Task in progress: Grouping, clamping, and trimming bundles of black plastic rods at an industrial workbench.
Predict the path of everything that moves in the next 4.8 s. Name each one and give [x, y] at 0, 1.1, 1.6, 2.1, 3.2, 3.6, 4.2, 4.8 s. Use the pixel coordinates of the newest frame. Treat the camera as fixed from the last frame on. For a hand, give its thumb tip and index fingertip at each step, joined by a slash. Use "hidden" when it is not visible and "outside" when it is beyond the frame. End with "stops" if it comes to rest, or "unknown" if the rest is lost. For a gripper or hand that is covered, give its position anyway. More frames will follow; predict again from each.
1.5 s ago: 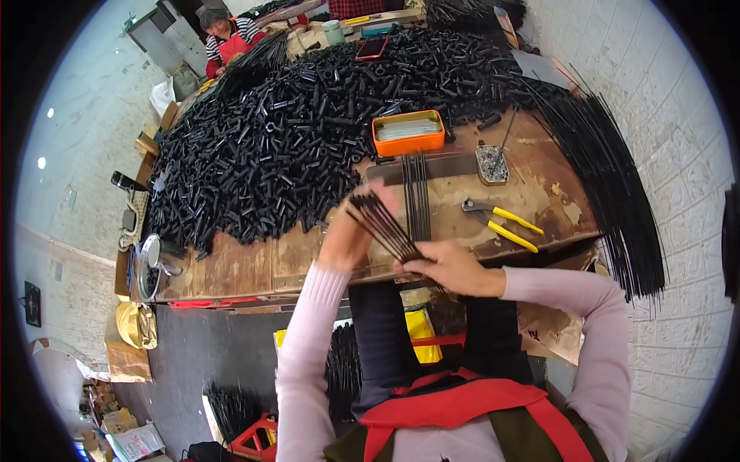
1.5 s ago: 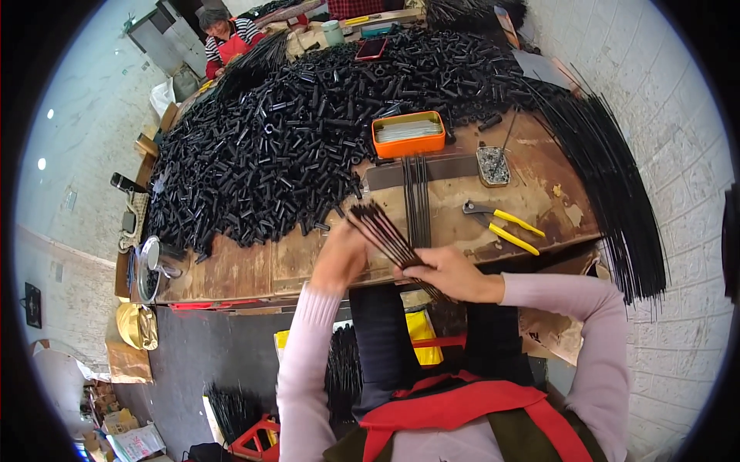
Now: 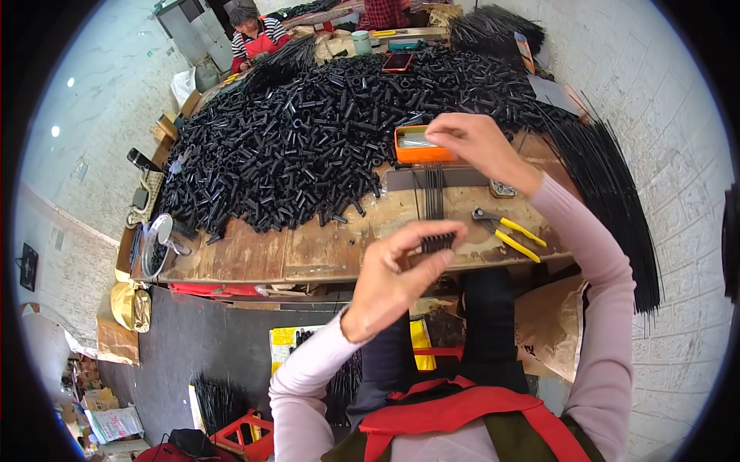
bundle of thin black rods: [435, 231] [432, 257] [433, 265] [434, 271] [439, 233] [440, 227] stops
thin silver wire: [425, 140] [453, 222] [465, 223] [458, 235] [457, 311] [444, 273] [415, 281] [417, 280]
left hand: [448, 259]/[457, 231] [441, 235]/[449, 217] [436, 237]/[443, 218] [432, 249]/[444, 222] [427, 275]/[462, 236] [442, 284]/[466, 237] [441, 280]/[458, 237] [443, 278]/[460, 234]
right hand: [436, 142]/[434, 137] [484, 248]/[460, 227] [502, 235]/[492, 219] [498, 243]/[482, 230] [433, 139]/[436, 137] [440, 130]/[441, 132] [465, 170]/[452, 165] [462, 171]/[451, 166]

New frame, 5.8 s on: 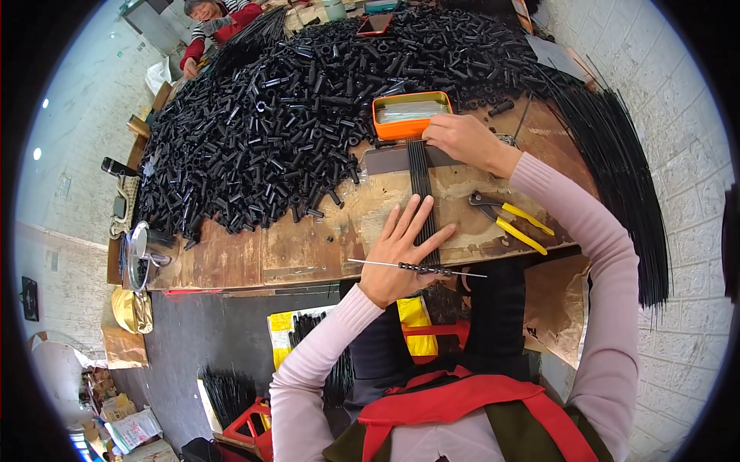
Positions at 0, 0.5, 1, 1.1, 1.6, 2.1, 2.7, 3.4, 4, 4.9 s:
bundle of thin black rods: hidden [425, 212] [427, 213] [426, 212] [427, 210] [423, 241] [422, 241] [422, 240] [421, 236] [510, 179]
thin silver wire: hidden [438, 254] [453, 270] [455, 266] [446, 244] [408, 359] [405, 363] [402, 367] [404, 340] hidden
right hand: [436, 143]/[431, 137] [436, 139]/[434, 135] [410, 104]/[410, 104] [409, 102]/[410, 101] [413, 98]/[412, 98] [449, 138]/[438, 135] [448, 145]/[431, 139] [430, 142]/[427, 138] [431, 137]/[431, 127] [518, 173]/[485, 196]

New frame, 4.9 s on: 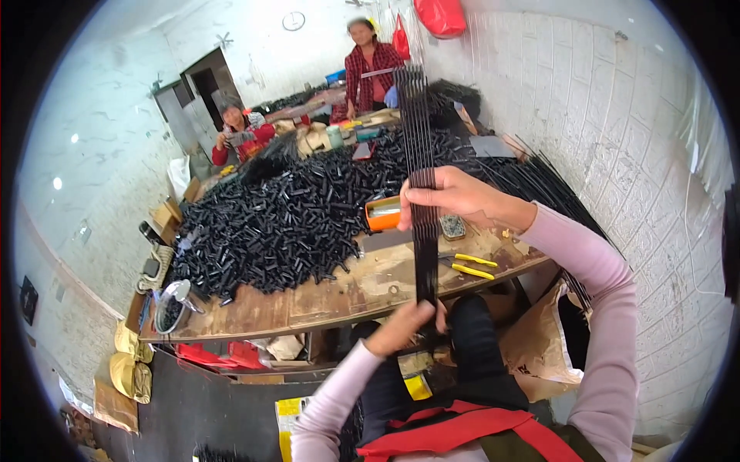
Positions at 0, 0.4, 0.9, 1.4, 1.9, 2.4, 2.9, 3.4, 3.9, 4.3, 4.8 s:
bundle of thin black rods: [423, 214] [414, 247] [446, 297] [429, 334] [416, 322] [418, 326] [417, 321] [420, 327] [405, 321] [423, 393] [422, 407]
thin silver wire: hidden hidden [448, 360] hidden hidden hidden hidden hidden hidden hidden [396, 356]
thin silver wire: [391, 70] hidden hidden hidden hidden hidden hidden hidden hidden hidden [395, 349]
black plastic sleeve fitting: hidden hidden hidden hidden hidden hidden [297, 219] [334, 237] [384, 262] [329, 304] [336, 360]
left hand: [421, 300]/[440, 311] [410, 286]/[412, 290] [443, 314]/[436, 280] [436, 398]/[437, 386] [361, 288]/[363, 289] [341, 210]/[339, 211] [300, 225]/[302, 219] [345, 224]/[344, 221] [400, 263]/[398, 261] [369, 305]/[368, 300] [341, 340]/[350, 338]
right hand: [406, 196]/[401, 211] [437, 251]/[412, 210] [435, 212]/[425, 233] [425, 347]/[418, 356] [407, 318]/[406, 318] [409, 326]/[409, 326] [408, 317]/[409, 318] [409, 323]/[410, 324] [422, 316]/[402, 329] [410, 379]/[408, 384] [397, 380]/[393, 379]

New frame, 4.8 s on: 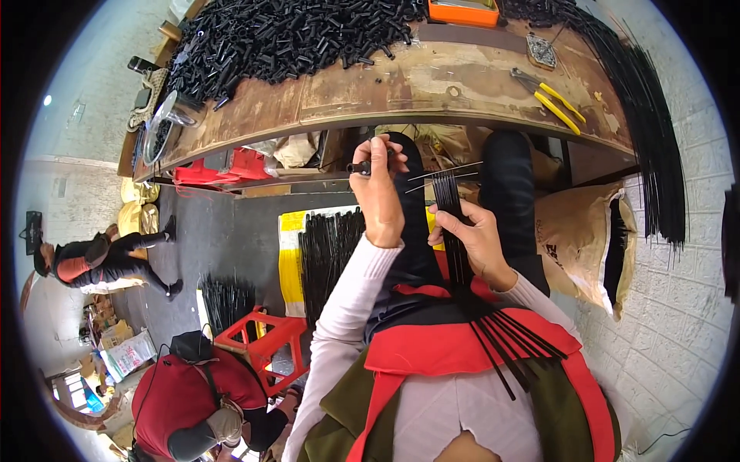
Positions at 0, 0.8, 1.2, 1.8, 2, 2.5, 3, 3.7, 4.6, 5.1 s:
short black plastic cap fitting: hidden [409, 163] [419, 167] [420, 164] [418, 164] [422, 167] [419, 168] [428, 173] [420, 175] [427, 174]
black plastic sleeve fitting: [362, 169] [375, 181] [385, 184] [381, 185] [381, 184] [383, 188] [381, 188] [388, 190] [384, 198] [390, 195]
left hand: [375, 141]/[387, 142] [402, 166]/[414, 162] [411, 169]/[423, 170] [413, 170]/[414, 152] [415, 171]/[419, 161] [416, 173]/[426, 165] [417, 176]/[418, 161] [421, 175]/[428, 168] [422, 191]/[420, 172] [425, 188]/[426, 168]

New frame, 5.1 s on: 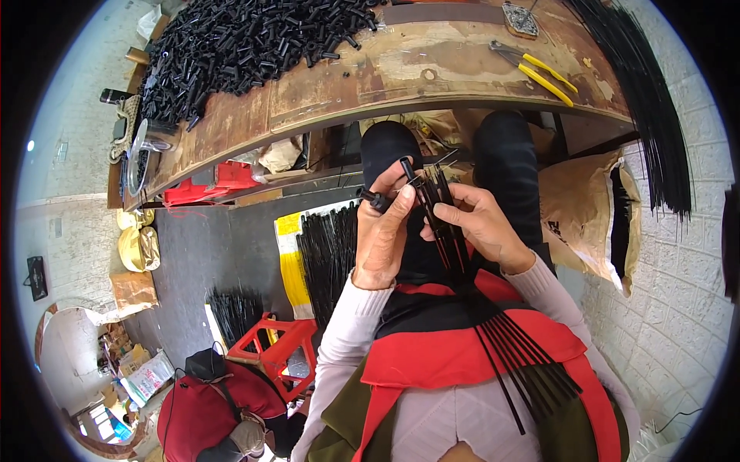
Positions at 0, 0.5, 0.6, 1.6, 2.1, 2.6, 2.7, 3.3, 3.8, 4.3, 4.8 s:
short black plastic cap fitting: [409, 171] [414, 172] [414, 174] [403, 131] [395, 128] [396, 123] [398, 123] [401, 128] stops
black plastic sleeve fitting: [373, 199] [389, 194] [387, 195] [413, 158] [406, 148] [405, 144] [406, 144] [411, 150] [412, 157] stops
left hand: [409, 188]/[409, 165] [409, 187]/[429, 178] [406, 190]/[426, 180] [412, 158]/[433, 141] [405, 149]/[403, 137] [407, 149]/[401, 137] [407, 149]/[401, 135] [415, 159]/[407, 138] [421, 187]/[386, 135] [411, 187]/[404, 129] [415, 187]/[413, 136]

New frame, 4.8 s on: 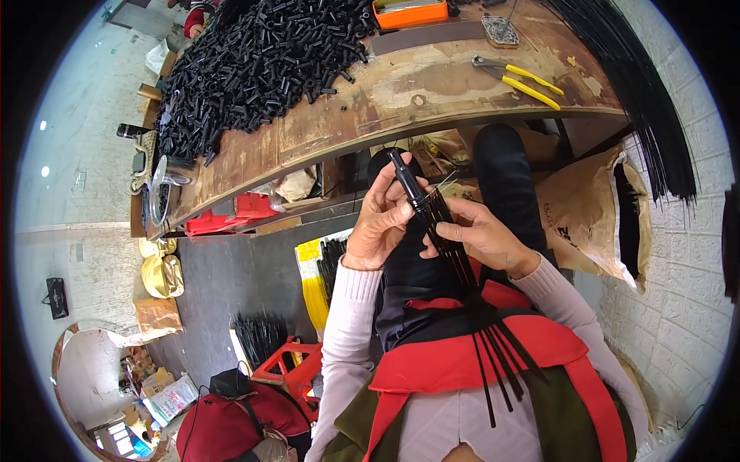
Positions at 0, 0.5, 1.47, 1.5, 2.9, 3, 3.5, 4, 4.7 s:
bundle of thin black rods: [462, 277] [449, 252] [421, 227] [432, 229] [425, 240] [426, 240] [425, 233] stops
thin silver wire: [437, 193] [431, 186] hidden hidden [414, 178] [416, 179] [419, 177] [412, 175] [404, 178]
thin silver wire: [436, 187] [427, 177] hidden hidden [409, 174] [408, 173] [412, 171] [407, 169] [399, 173]
short black plastic cap fitting: [395, 157] [378, 152] [389, 150] [383, 146] [360, 144] [362, 143] [367, 141] [362, 141] [351, 152]
black plastic sleeve fitting: [408, 181] [393, 175] [402, 175] [399, 172] [376, 168] [377, 166] [382, 165] [379, 165] [371, 174]
left hand: [411, 209]/[408, 161] [407, 209]/[400, 183] [404, 190]/[403, 170] [403, 185]/[400, 167] [390, 194]/[385, 171] [390, 193]/[385, 170] [392, 189]/[387, 167] [387, 192]/[383, 167] [385, 210]/[379, 173]
right hand: [439, 225]/[422, 216] [430, 219]/[416, 204] [429, 202]/[424, 198] [427, 198]/[422, 194] [407, 213]/[406, 202] [406, 211]/[406, 203] [414, 205]/[417, 203] [411, 202]/[414, 200] [410, 210]/[407, 205]

